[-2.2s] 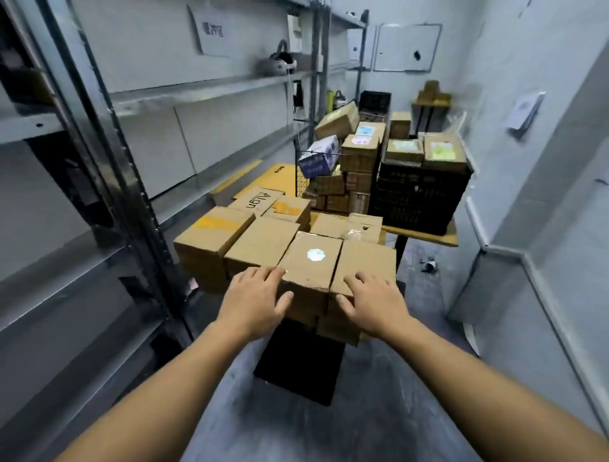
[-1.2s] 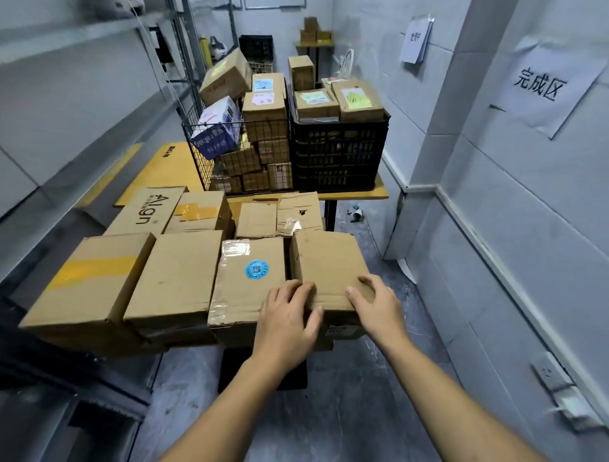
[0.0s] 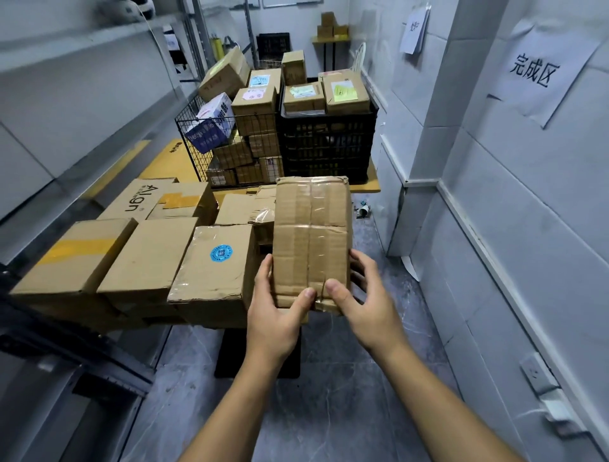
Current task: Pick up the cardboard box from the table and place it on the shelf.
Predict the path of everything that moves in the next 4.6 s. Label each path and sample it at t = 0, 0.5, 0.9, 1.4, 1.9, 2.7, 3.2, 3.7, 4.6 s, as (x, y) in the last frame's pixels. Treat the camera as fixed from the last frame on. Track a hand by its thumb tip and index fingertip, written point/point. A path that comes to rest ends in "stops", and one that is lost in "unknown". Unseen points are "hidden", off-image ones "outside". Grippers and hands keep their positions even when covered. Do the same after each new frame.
taped cardboard box with white label: (312, 243) (326, 245) (315, 246) (296, 243) (175, 262) hidden hidden hidden hidden
left hand: (314, 291)/(273, 253) (293, 275)/(284, 254) (292, 290)/(272, 256) (287, 295)/(257, 253) (154, 356)/(100, 312) unknown
right hand: (326, 281)/(345, 252) (361, 281)/(366, 255) (370, 278)/(363, 255) (327, 286)/(340, 243) (210, 306)/(226, 253) unknown

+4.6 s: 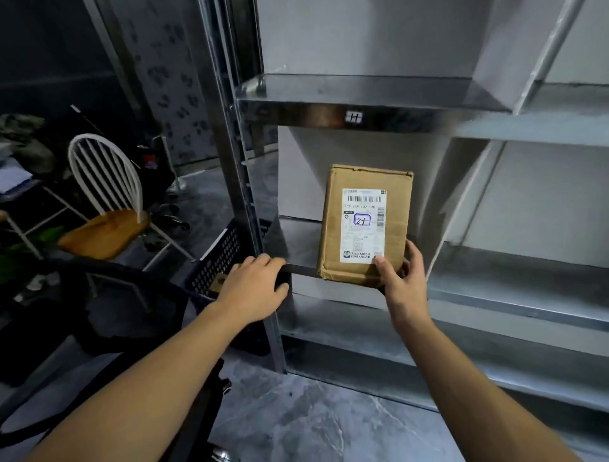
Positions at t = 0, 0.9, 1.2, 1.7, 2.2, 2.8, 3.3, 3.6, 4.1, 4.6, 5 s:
taped cardboard box with white label: (366, 226) (329, 218) (316, 212) (316, 210) (311, 207) (311, 207) hidden hidden hidden hidden hidden
left hand: (288, 280)/(283, 256) (292, 262)/(291, 244) (285, 266)/(284, 247) (281, 274)/(279, 252) (329, 281)/(330, 256) outside outside unknown
right hand: (376, 256)/(399, 237) (329, 236)/(354, 220) (317, 234)/(340, 216) (323, 237)/(344, 220) (379, 289)/(390, 279) outside unknown

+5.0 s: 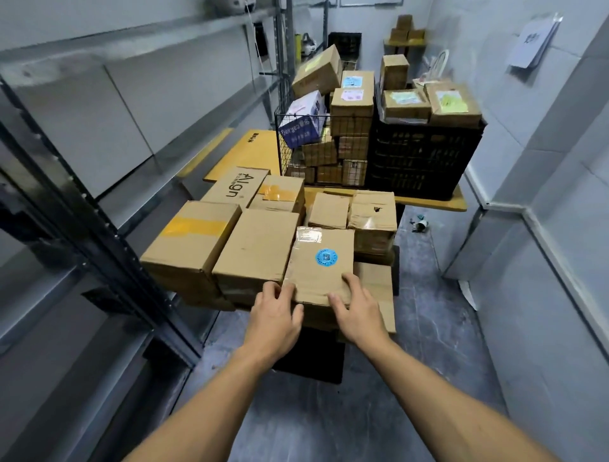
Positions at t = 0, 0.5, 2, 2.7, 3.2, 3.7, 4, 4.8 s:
cardboard box with round blue sticker: (321, 270) (329, 281) (372, 327) (331, 378) (265, 439) outside hidden hidden
left hand: (301, 302)/(293, 283) (289, 329)/(286, 298) (312, 405)/(291, 344) outside/(255, 397) outside outside unknown
right hand: (331, 292)/(343, 273) (347, 316)/(361, 296) (418, 386)/(439, 346) (409, 432)/(398, 365) outside/(337, 405) outside unknown

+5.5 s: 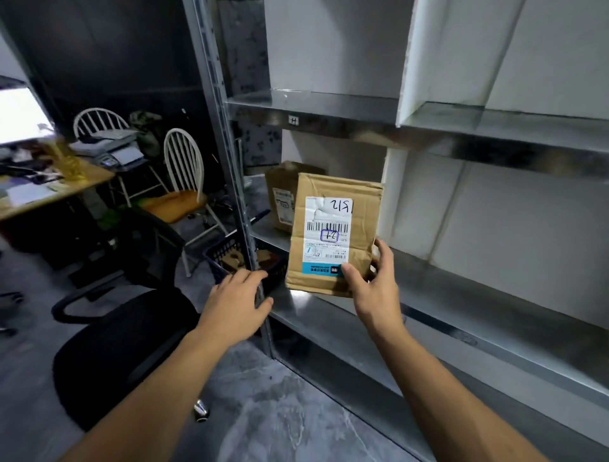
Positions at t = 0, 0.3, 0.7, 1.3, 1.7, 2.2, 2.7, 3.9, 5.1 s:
cardboard box with round blue sticker: (334, 235) (319, 216) (331, 202) (338, 207) (343, 211) (342, 212) (339, 210) hidden hidden
left hand: (271, 296)/(264, 269) (266, 263)/(263, 242) (279, 237)/(284, 221) (292, 234)/(298, 222) (297, 238)/(302, 228) (298, 238)/(303, 227) (313, 271)/(324, 260) unknown
right hand: (344, 262)/(373, 234) (329, 239)/(353, 217) (336, 225)/(363, 216) (342, 234)/(367, 223) (343, 243)/(361, 236) (341, 248)/(357, 245) (337, 290)/(355, 287) unknown

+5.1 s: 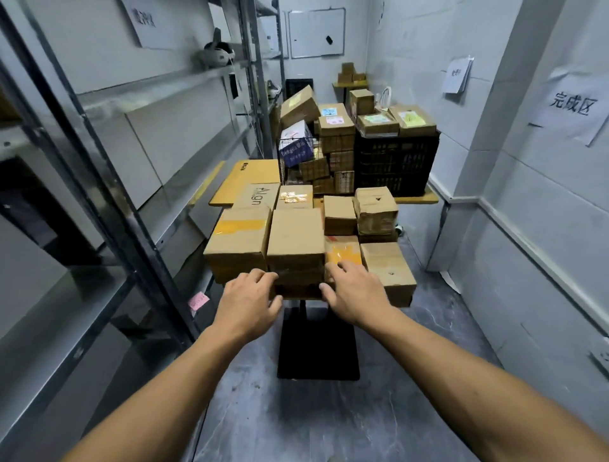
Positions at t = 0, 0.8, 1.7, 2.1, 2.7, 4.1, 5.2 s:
cardboard box with label marked 7786: (296, 242) (296, 242) (317, 213) (306, 206) (311, 214) (220, 289) outside
left hand: (281, 293)/(276, 274) (280, 247)/(274, 237) (292, 223)/(286, 219) (297, 224)/(286, 211) (294, 222)/(283, 211) (215, 349)/(185, 318) outside
right hand: (321, 284)/(328, 270) (311, 245)/(315, 235) (345, 227)/(345, 211) (333, 218)/(331, 207) (344, 224)/(347, 208) (244, 312)/(254, 274) outside/(164, 393)

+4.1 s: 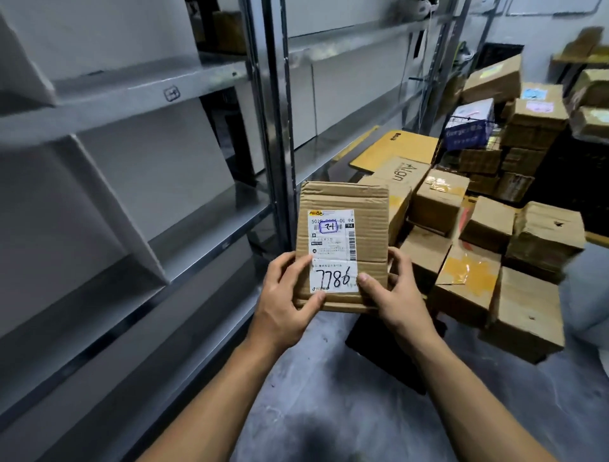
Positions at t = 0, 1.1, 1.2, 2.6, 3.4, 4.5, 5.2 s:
cardboard box with label marked 7786: (343, 247) (235, 344) (188, 390) hidden hidden hidden hidden
left hand: (323, 294)/(310, 257) outside/(110, 438) outside unknown
right hand: (357, 276)/(378, 247) (270, 357)/(288, 307) (239, 395)/(255, 342) unknown

